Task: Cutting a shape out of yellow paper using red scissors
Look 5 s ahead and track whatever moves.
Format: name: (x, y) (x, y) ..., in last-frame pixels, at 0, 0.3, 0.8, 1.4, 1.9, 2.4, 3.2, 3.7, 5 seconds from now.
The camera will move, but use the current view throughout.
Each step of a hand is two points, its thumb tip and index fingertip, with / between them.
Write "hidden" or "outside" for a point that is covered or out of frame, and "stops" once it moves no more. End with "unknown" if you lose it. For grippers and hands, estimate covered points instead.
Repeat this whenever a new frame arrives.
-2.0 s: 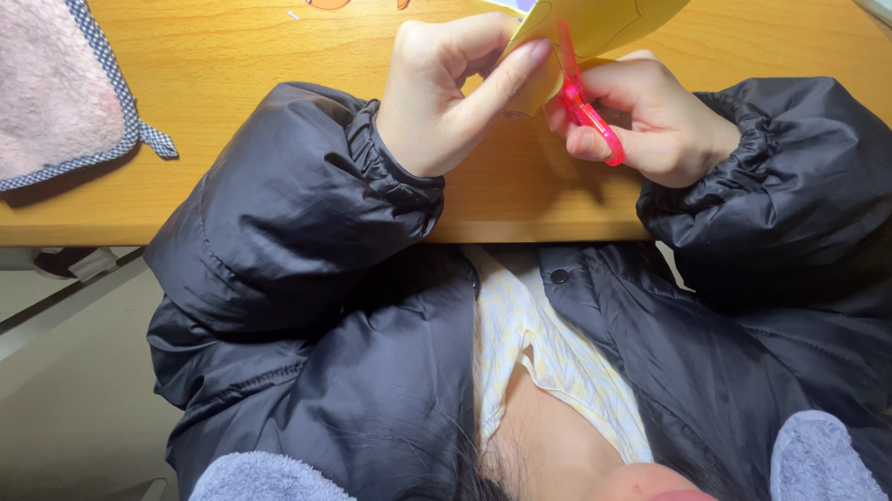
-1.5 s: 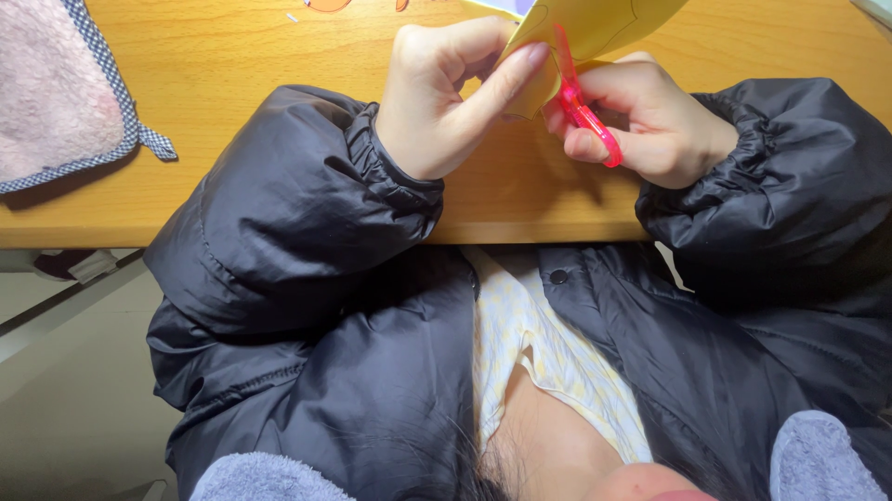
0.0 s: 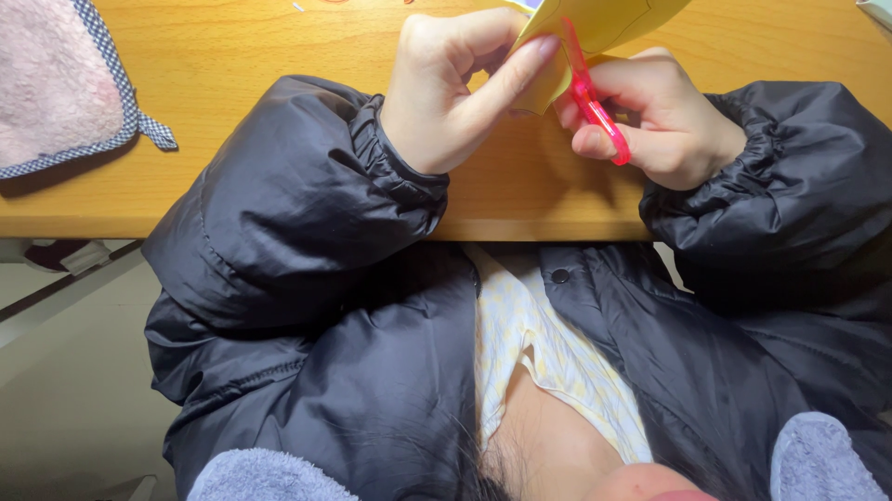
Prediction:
yellow paper sheet: (580, 28) (579, 29) (576, 29) (578, 31) (578, 30) (563, 35) stops
left hand: (549, 42)/(517, 88) (550, 42)/(517, 88) (548, 39)/(500, 87) (551, 48)/(542, 80) (551, 47)/(530, 85) (545, 34)/(533, 69) (547, 39)/(513, 80) (543, 39)/(513, 80) (548, 33)/(536, 64)

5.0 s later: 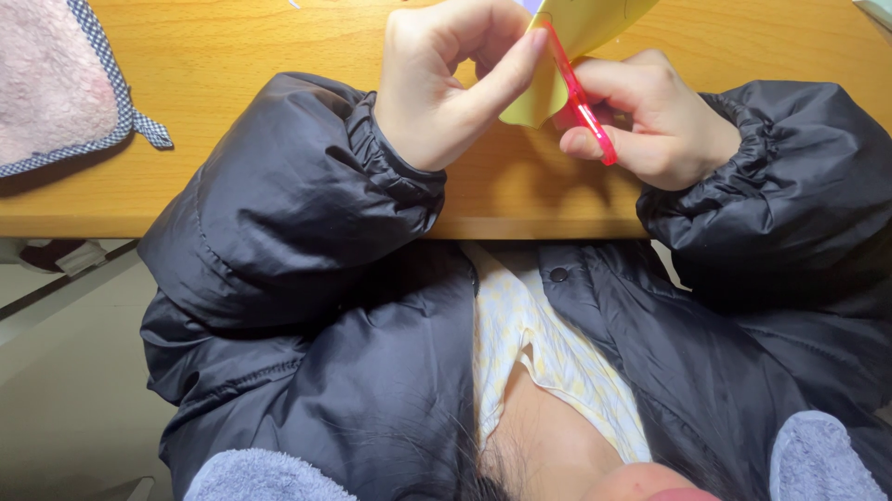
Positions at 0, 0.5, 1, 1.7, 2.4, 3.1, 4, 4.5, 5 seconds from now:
yellow paper sheet: (564, 36) (564, 37) (559, 45) (567, 56) (568, 59) (567, 58) (585, 48) (552, 40) (531, 46)
red scissors: (578, 95) (581, 99) (581, 101) (605, 98) (598, 111) (596, 111) (621, 85) (612, 62) (597, 77)
left hand: (545, 31)/(533, 62) (542, 30)/(530, 58) (543, 39)/(530, 65) (551, 45)/(568, 58) (554, 61)/(538, 83) (551, 61)/(539, 84) (560, 72)/(552, 77) (566, 80)/(558, 80) (571, 76)/(572, 107)
right hand: (558, 145)/(577, 136) (560, 143)/(568, 128) (565, 144)/(573, 131) (598, 142)/(559, 115) (579, 153)/(597, 137) (578, 155)/(588, 137) (636, 143)/(562, 131) (586, 146)/(566, 124) (577, 127)/(590, 143)

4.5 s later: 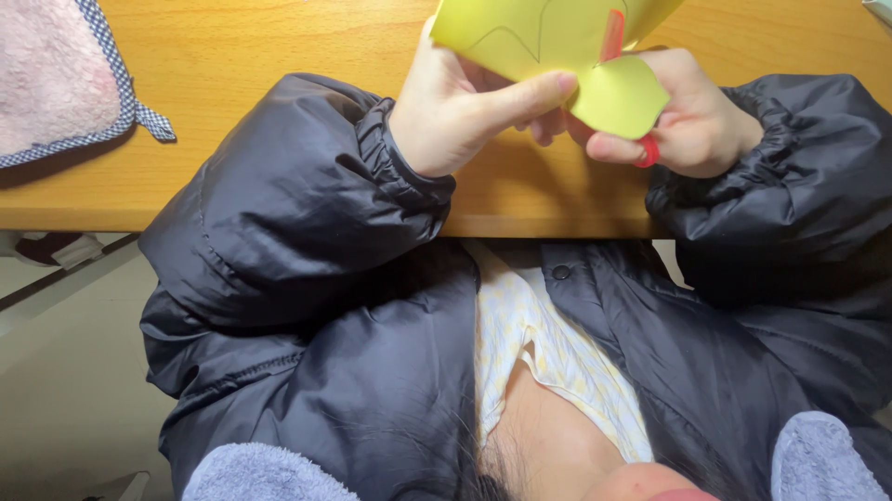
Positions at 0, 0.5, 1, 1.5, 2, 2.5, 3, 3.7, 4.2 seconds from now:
yellow paper sheet: (560, 39) (539, 45) (552, 47) stops
red scissors: (619, 63) (604, 77) (624, 107) (627, 107) (630, 111) (631, 104) (619, 101) stops
left hand: (574, 80)/(565, 80) (579, 75)/(579, 107) (556, 63)/(566, 50) (568, 72)/(573, 74) (569, 77)/(572, 53) (565, 69)/(564, 99) (568, 72)/(575, 54) (569, 70)/(580, 50) (567, 71)/(578, 69)
right hand: (591, 147)/(572, 124) (583, 128)/(595, 143) (594, 127)/(590, 114) (585, 115)/(581, 119) (602, 115)/(587, 57) (593, 109)/(576, 87) (580, 103)/(577, 127) (577, 99)/(570, 115) (579, 101)/(569, 102)

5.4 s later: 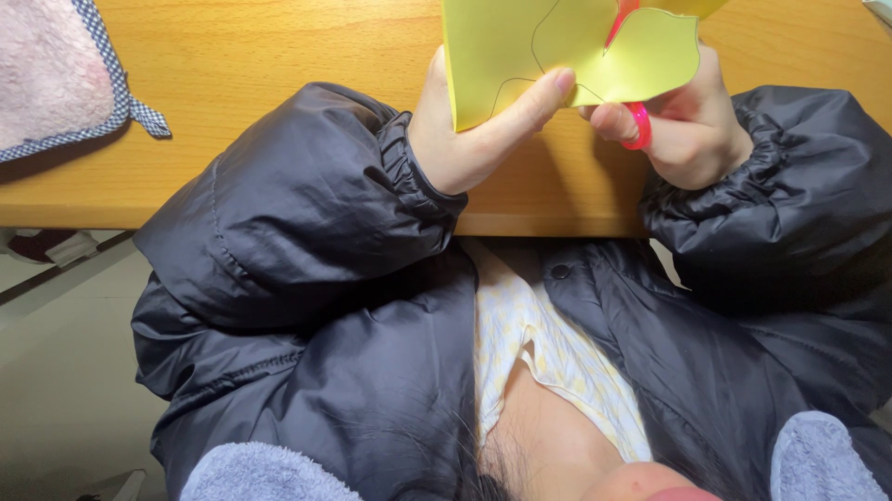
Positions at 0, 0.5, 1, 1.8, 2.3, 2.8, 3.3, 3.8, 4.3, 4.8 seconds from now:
yellow paper sheet: (563, 46) (565, 44) (571, 40) (563, 43) (557, 45) (552, 55) (551, 60) (549, 59) (546, 63) (544, 65)
red scissors: (633, 106) (626, 30) (631, 37) (626, 84) (622, 83) (622, 92) (616, 97) (615, 90) (612, 95) (605, 102)
left hand: (566, 73)/(572, 62) (557, 71)/(550, 66) (548, 49)/(539, 85) (550, 53)/(544, 63) (549, 48)/(532, 63) (557, 63)/(534, 73) (553, 70)/(534, 73) stops
right hand: (596, 110)/(609, 119) (606, 122)/(616, 123) (611, 124)/(589, 87) (600, 134)/(587, 104) (600, 128)/(593, 109) (611, 141)/(596, 110) (604, 140)/(586, 106) (602, 139)/(588, 106) (597, 142)/(579, 113) (588, 141)/(563, 114)

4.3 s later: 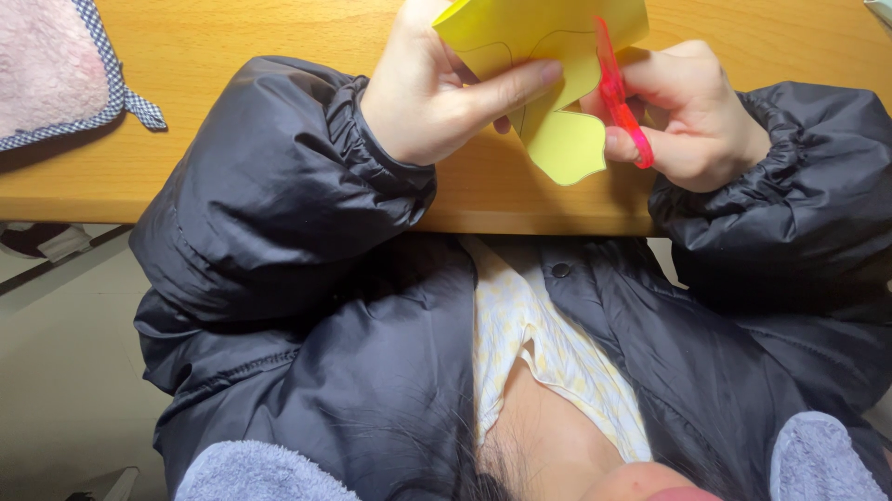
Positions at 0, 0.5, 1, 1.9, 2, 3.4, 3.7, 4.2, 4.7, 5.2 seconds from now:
yellow paper sheet: (551, 58) (549, 61) (549, 59) (549, 59) (549, 59) (556, 39) (567, 42) (574, 46) (569, 45) (567, 45)
left hand: (556, 71)/(536, 68) (558, 72)/(541, 67) (560, 68)/(538, 63) (562, 67)/(542, 69) (564, 67)/(544, 64) (536, 15)/(544, 10) (544, 27)/(484, 67) (549, 41)/(512, 73) (546, 42)/(494, 71) (545, 46)/(544, 50)
right hand: (600, 140)/(581, 110) (591, 139)/(565, 111) (604, 137)/(561, 107) (582, 116)/(557, 94) (582, 114)/(557, 91) (583, 124)/(578, 106) (585, 133)/(583, 114) (588, 142)/(583, 120) (582, 143)/(609, 142) (581, 143)/(579, 122)

